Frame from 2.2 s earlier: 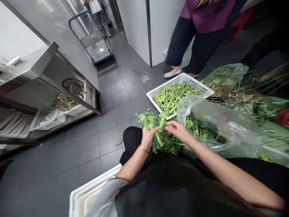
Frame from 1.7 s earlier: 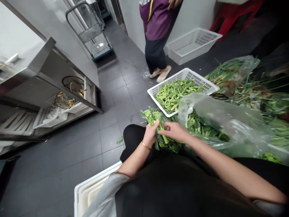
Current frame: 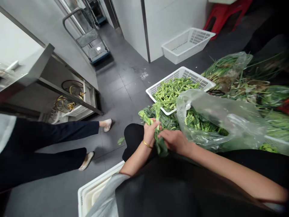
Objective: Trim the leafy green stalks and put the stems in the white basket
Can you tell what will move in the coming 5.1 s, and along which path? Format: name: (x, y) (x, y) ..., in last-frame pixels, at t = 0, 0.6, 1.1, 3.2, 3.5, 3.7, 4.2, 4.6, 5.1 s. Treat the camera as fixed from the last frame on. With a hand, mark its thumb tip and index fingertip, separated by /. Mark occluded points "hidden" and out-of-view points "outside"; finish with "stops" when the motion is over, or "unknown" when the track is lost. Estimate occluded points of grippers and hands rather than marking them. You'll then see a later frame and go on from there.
bunch of leafy green stalks: (152, 119) (151, 119) (153, 121) (158, 88) (161, 89) (164, 108) (150, 122) (153, 122) (157, 123)
left hand: (159, 121)/(155, 120) (159, 123)/(157, 121) (158, 125)/(159, 125) (164, 87)/(164, 87) (166, 91)/(168, 89) (173, 112)/(176, 103) (155, 128)/(155, 121) (160, 123)/(160, 124) (163, 126)/(163, 127)
right hand: (162, 135)/(164, 135) (160, 136)/(166, 137) (164, 132)/(166, 134) (284, 128)/(288, 138) unknown

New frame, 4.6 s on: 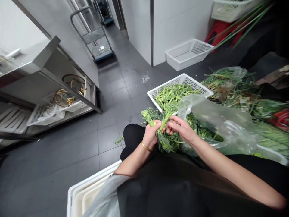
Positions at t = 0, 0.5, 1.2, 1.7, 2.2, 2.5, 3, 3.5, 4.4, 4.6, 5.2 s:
bunch of leafy green stalks: (155, 122) (159, 123) (157, 122) (157, 120) (155, 100) (160, 116) (154, 118) (153, 120) (154, 120) (154, 122) (152, 121)
left hand: (162, 123)/(162, 124) (165, 125)/(165, 127) (163, 125)/(163, 123) (163, 120)/(161, 121) (162, 95)/(160, 100) (167, 116)/(165, 119) (163, 122)/(161, 122) (160, 119)/(158, 122) (157, 123)/(161, 128) (162, 125)/(158, 125) (158, 123)/(156, 126)
right hand: (168, 123)/(168, 122) (165, 123)/(170, 128) (165, 116)/(170, 122) (165, 136)/(168, 134) (174, 113)/(172, 110) (173, 124)/(171, 122) (161, 126)/(165, 129) (161, 130)/(162, 129) (160, 119)/(162, 125) (159, 119)/(162, 122) (160, 125)/(164, 130)

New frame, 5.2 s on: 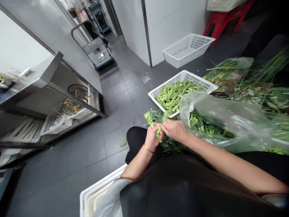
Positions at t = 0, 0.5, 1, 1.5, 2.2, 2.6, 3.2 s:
bunch of leafy green stalks: (154, 122) (151, 119) (156, 90) (167, 124) (167, 117) (168, 121) (164, 117)
left hand: (160, 124)/(159, 128) (155, 120)/(155, 123) (162, 91)/(165, 92) (166, 118)/(168, 124) (167, 119)/(164, 118) (172, 126)/(168, 120) (166, 123)/(165, 121)
right hand: (162, 126)/(167, 131) (160, 143)/(162, 143) (171, 141)/(171, 139) (165, 118)/(172, 123) (166, 129)/(167, 132) (168, 118)/(172, 124) (162, 133)/(164, 133)

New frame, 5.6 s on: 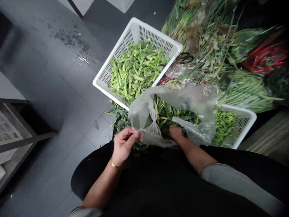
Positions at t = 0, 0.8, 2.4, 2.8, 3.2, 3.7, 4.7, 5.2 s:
bunch of leafy green stalks: hidden hidden outside outside outside outside outside (35, 216)
clear plastic bag of greens: (174, 116) (184, 130) (220, 210) stops
left hand: (138, 134)/(139, 135) (147, 142)/(146, 143) (131, 209)/(127, 189) outside outside outside outside outside/(68, 194)

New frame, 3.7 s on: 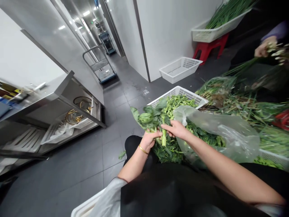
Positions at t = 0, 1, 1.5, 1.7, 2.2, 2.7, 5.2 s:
bunch of leafy green stalks: (153, 121) (146, 122) (135, 120) (141, 121) (141, 122) (142, 123) (148, 125)
left hand: (163, 133)/(161, 127) (156, 131)/(155, 126) (146, 122)/(143, 122) (152, 128)/(148, 125) (153, 127)/(150, 125) (154, 128)/(151, 126) (156, 127)/(154, 130)
right hand: (160, 125)/(167, 130) (156, 126)/(162, 133) (157, 144)/(155, 143) (156, 132)/(158, 133) (156, 130)/(162, 136) (157, 129)/(165, 135) (158, 141)/(161, 144)

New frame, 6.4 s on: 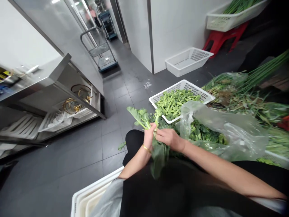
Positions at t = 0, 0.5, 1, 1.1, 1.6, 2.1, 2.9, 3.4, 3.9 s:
bunch of leafy green stalks: (148, 121) (151, 124) (139, 118) (142, 120) (150, 123) (155, 124) (154, 125) (163, 123) (171, 85)
left hand: (156, 124)/(155, 126) (160, 125)/(158, 128) (146, 118)/(145, 121) (149, 119)/(147, 122) (159, 125)/(156, 127) (162, 126)/(161, 130) (158, 125)/(158, 129) (165, 126)/(166, 131) (176, 90)/(177, 93)
right hand: (157, 136)/(160, 138) (161, 129)/(164, 129) (162, 140)/(164, 137) (163, 139)/(165, 134) (162, 135)/(166, 138) (162, 131)/(165, 136) (164, 126)/(167, 131) (170, 121)/(172, 127) (169, 142)/(171, 145)

